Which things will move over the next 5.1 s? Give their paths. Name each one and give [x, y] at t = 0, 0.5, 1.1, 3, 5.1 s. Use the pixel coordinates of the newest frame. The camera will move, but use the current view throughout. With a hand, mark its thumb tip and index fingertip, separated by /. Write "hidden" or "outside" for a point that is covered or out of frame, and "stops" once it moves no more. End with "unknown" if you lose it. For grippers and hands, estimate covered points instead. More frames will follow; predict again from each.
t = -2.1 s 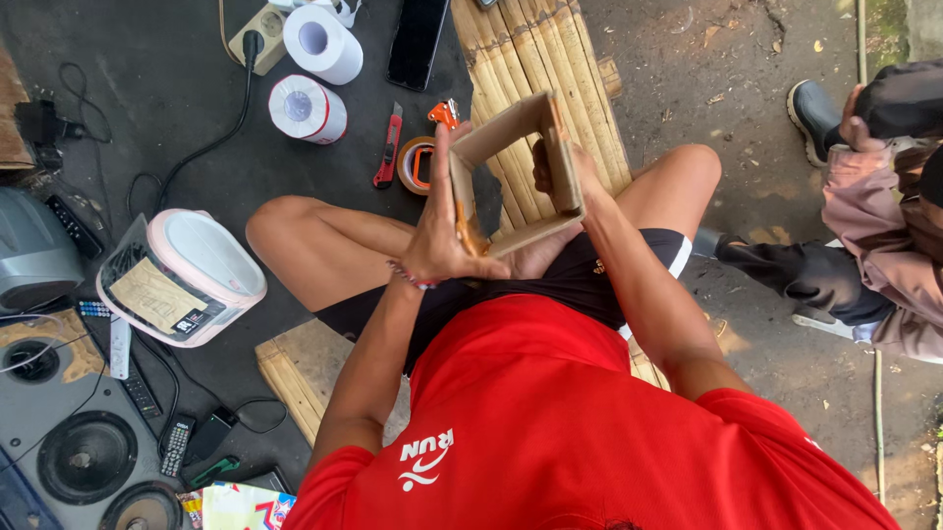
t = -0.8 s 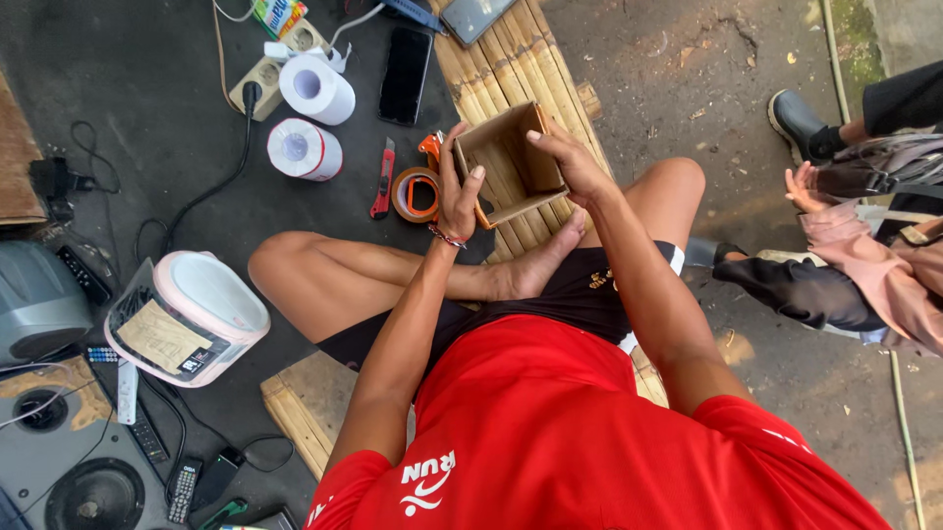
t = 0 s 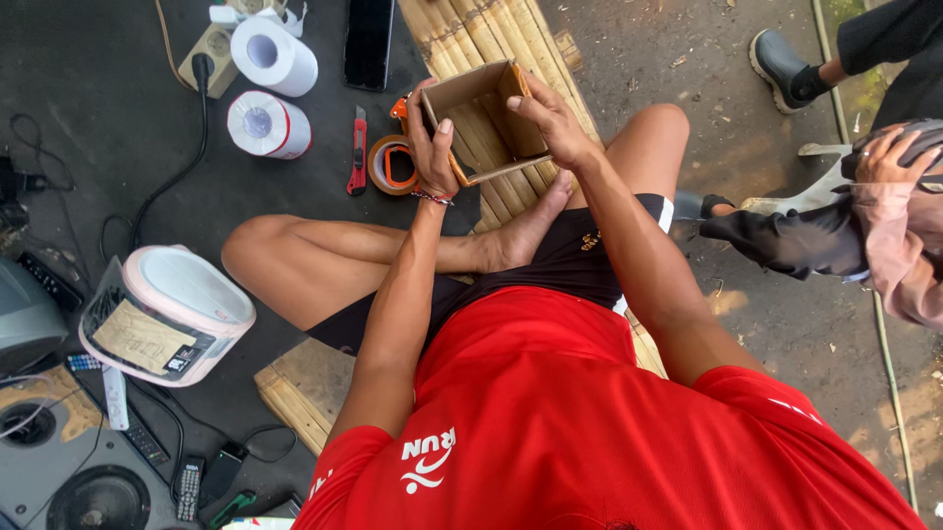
open-ended cardboard box sleeve: [486, 121] [481, 113] [488, 84] [457, 190] [457, 190]
left hand: [446, 123]/[432, 81] [445, 117]/[432, 72] [450, 88]/[439, 41] outside outside
right hand: [516, 102]/[499, 73] [515, 96]/[503, 62] [522, 58]/[509, 23] outside outside

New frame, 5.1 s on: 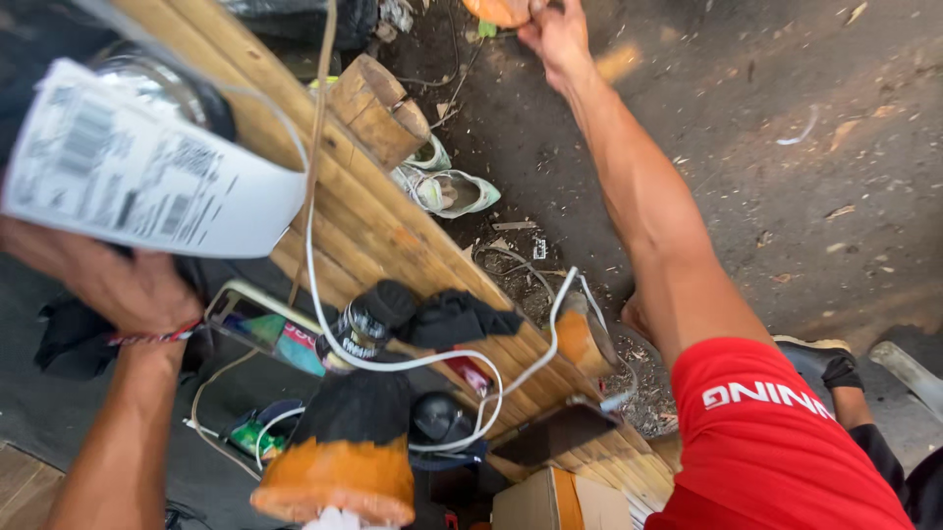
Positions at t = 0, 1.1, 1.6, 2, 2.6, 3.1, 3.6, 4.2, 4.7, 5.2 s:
open-ended cardboard box sleeve: [557, 503] [557, 503] [683, 293] [432, 365] [305, 523] outside outside outside outside outside
plant in black pot wrapped with brown tape: [498, 9] outside outside outside outside outside outside outside stops
left hand: [163, 223]/[67, 163] outside outside outside outside outside outside outside outside outside
right hand: [534, 2]/outside outside outside outside outside outside outside outside outside outside

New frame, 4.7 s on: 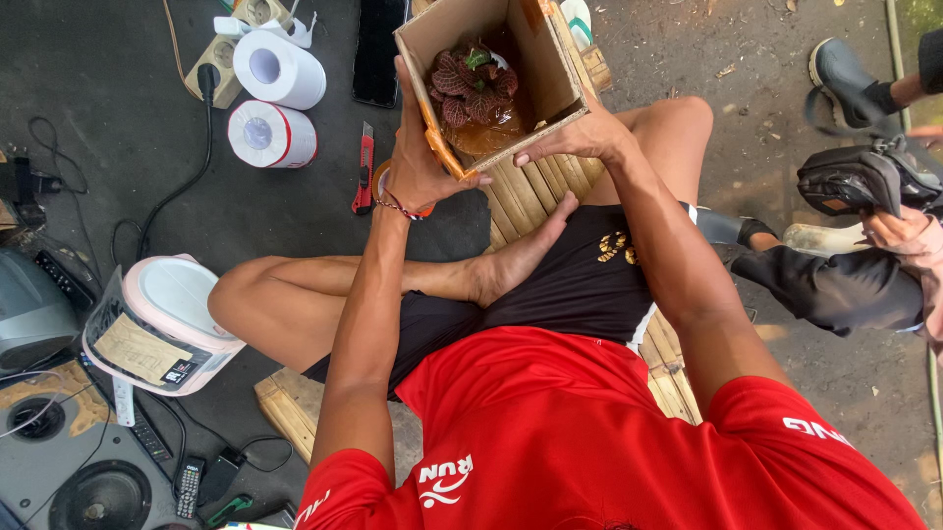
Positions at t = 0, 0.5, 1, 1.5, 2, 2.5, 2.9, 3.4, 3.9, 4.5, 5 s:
open-ended cardboard box sleeve: [491, 81] [486, 71] [502, 57] [485, 53] [461, 81] [479, 98] [467, 91] [467, 91] [480, 101] [480, 108] [481, 118]
plant in black pot wrapped with brown tape: [479, 94] [479, 94] [484, 77] [471, 72] [590, 135] [561, 109] [534, 76] [514, 66] stops
left hand: [496, 186]/[395, 64] [494, 163]/[443, 75] [496, 161]/[398, 58] [496, 154]/[433, 72] [516, 157]/[540, 132] [489, 136]/[564, 119] [491, 172]/[558, 167] [520, 188]/[430, 34] [511, 157]/[445, 24] [513, 155]/[438, 25] [500, 184]/[436, 28]
right hand: [523, 173]/[515, 103] [508, 160]/[504, 124] [510, 160]/[501, 108] [503, 152]/[498, 102] [583, 188]/[654, 38] [555, 177]/[613, 19] [505, 138]/outside [619, 76]/outside [601, 57]/[557, 3] [613, 43]/outside [601, 35]/outside

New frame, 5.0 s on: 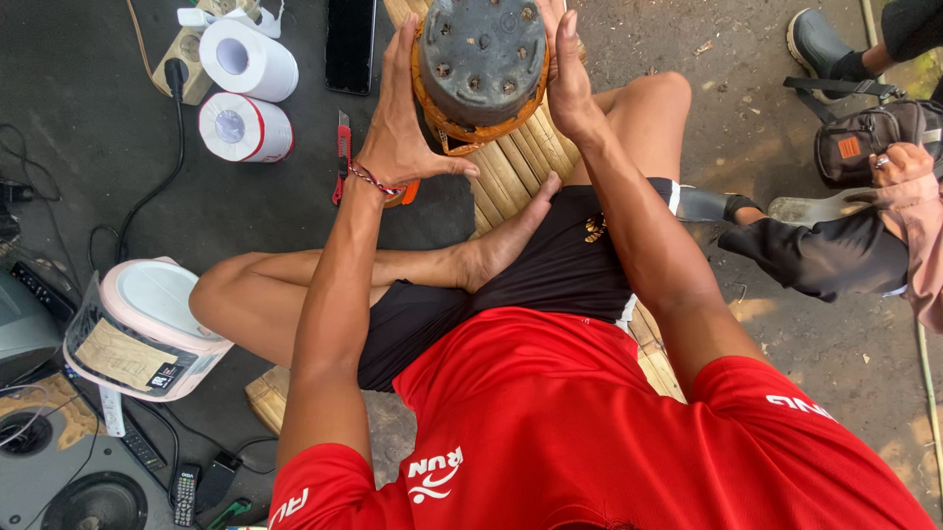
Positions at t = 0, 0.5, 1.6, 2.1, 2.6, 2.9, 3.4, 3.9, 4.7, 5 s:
open-ended cardboard box sleeve: [457, 118] [453, 114] [456, 91] [449, 99] [430, 107] [383, 109] [234, 99] stops
plant in black pot wrapped with brown tape: [482, 59] [483, 62] [490, 45] [483, 49] [472, 60] [445, 67] [322, 77] stops
orange tape dispenser with brown tape: [392, 188] [392, 188] [392, 188] [392, 188] [392, 188] [392, 188] [325, 176] [233, 185] [139, 217] [59, 219]
left hand: [480, 184]/[406, 27] [488, 145]/[411, 23] [494, 156]/[411, 24] [493, 158]/[404, 23] [494, 153]/[415, 28] [408, 148]/[332, 85] [388, 196]/[363, 196] [284, 218]/[283, 224] [231, 270]/[216, 236] [137, 240]/[142, 230]
right hand: [574, 29]/outside [570, 33]/[516, 4] [577, 22]/outside [584, 19]/outside [578, 20]/[522, 2] [567, 28]/outside [575, 57]/[550, 12] [513, 70]/[517, 54] [472, 84]/[471, 89] outside

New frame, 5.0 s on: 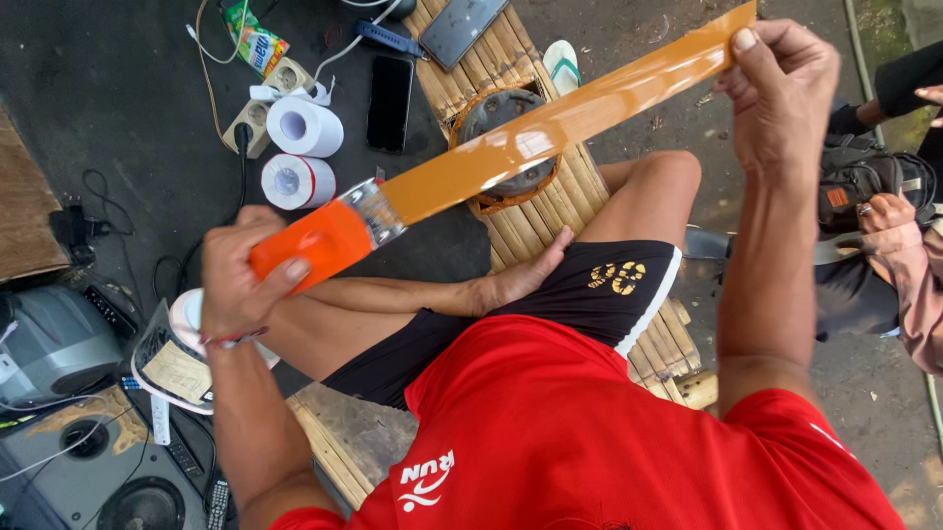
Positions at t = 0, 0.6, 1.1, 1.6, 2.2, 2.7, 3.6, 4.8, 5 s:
open-ended cardboard box sleeve: [469, 130] [469, 130] [504, 164] [493, 161] [476, 166] [476, 166] [489, 150] [493, 145] [493, 143]
plant in black pot wrapped with brown tape: [504, 144] [504, 144] [512, 141] [528, 136] [506, 131] [517, 122] [549, 118] stops
orange tape dispenser with brown tape: [317, 243] [406, 194] [437, 184] [442, 181] [430, 195] [418, 196] [431, 189] [391, 229] [391, 229]
left hand: [307, 263]/[296, 254] [399, 204]/[389, 208] [426, 190]/[432, 198] [439, 188]/[433, 197] [436, 194]/[413, 211] [428, 191]/[401, 215] [454, 178]/[421, 202] [456, 175]/[429, 122] [468, 149]/[438, 100]
right hand: [742, 34]/[739, 35] [601, 100]/[601, 105] [550, 130]/[563, 116] [591, 112]/[546, 107] [490, 163]/[464, 122] [499, 155]/[480, 120] [498, 206]/[472, 175] [665, 59]/[573, 45] [657, 53]/[565, 42]

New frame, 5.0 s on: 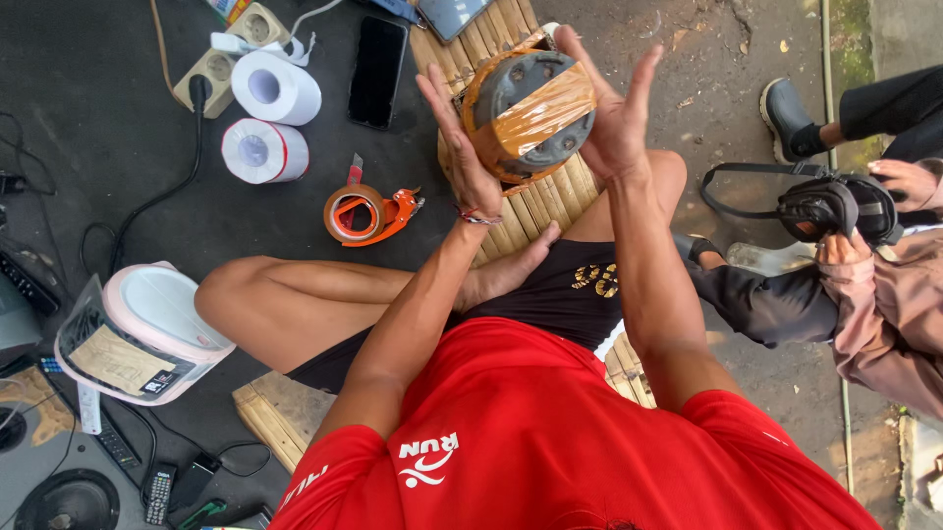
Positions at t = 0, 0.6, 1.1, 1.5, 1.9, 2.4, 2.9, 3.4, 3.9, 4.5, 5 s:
open-ended cardboard box sleeve: [479, 132] [480, 134] [478, 130] [476, 121] [501, 130] [487, 147] [494, 145] [462, 153] stops
plant in black pot wrapped with brown tape: [533, 112] [524, 110] [500, 110] [518, 114] [519, 108] [517, 119] [517, 122] [518, 136] stops
orange tape dispenser with brown tape: [367, 215] [367, 215] [367, 215] [367, 215] [367, 215] [367, 215] [367, 215] [367, 215] [360, 205] [426, 299] [434, 279]
left hand: [452, 136]/[423, 79] [422, 125]/[413, 88] [451, 155]/[435, 115] [439, 105]/[441, 36] [479, 145]/[462, 57] [511, 198]/[450, 81] [502, 199]/[452, 79] [473, 204]/[396, 107] [381, 232]/[367, 218] [419, 339]/[403, 298] [400, 315]/[387, 275]
right hand: [656, 57]/[562, 33] [598, 69]/[546, 71] [606, 90]/[539, 56] [633, 130]/[579, 80] [612, 101]/[563, 61] [586, 98]/[555, 61] [590, 98]/[553, 64] [610, 113]/[597, 60] [599, 143]/[634, 81] [489, 273]/[466, 255] [575, 211]/[571, 214]

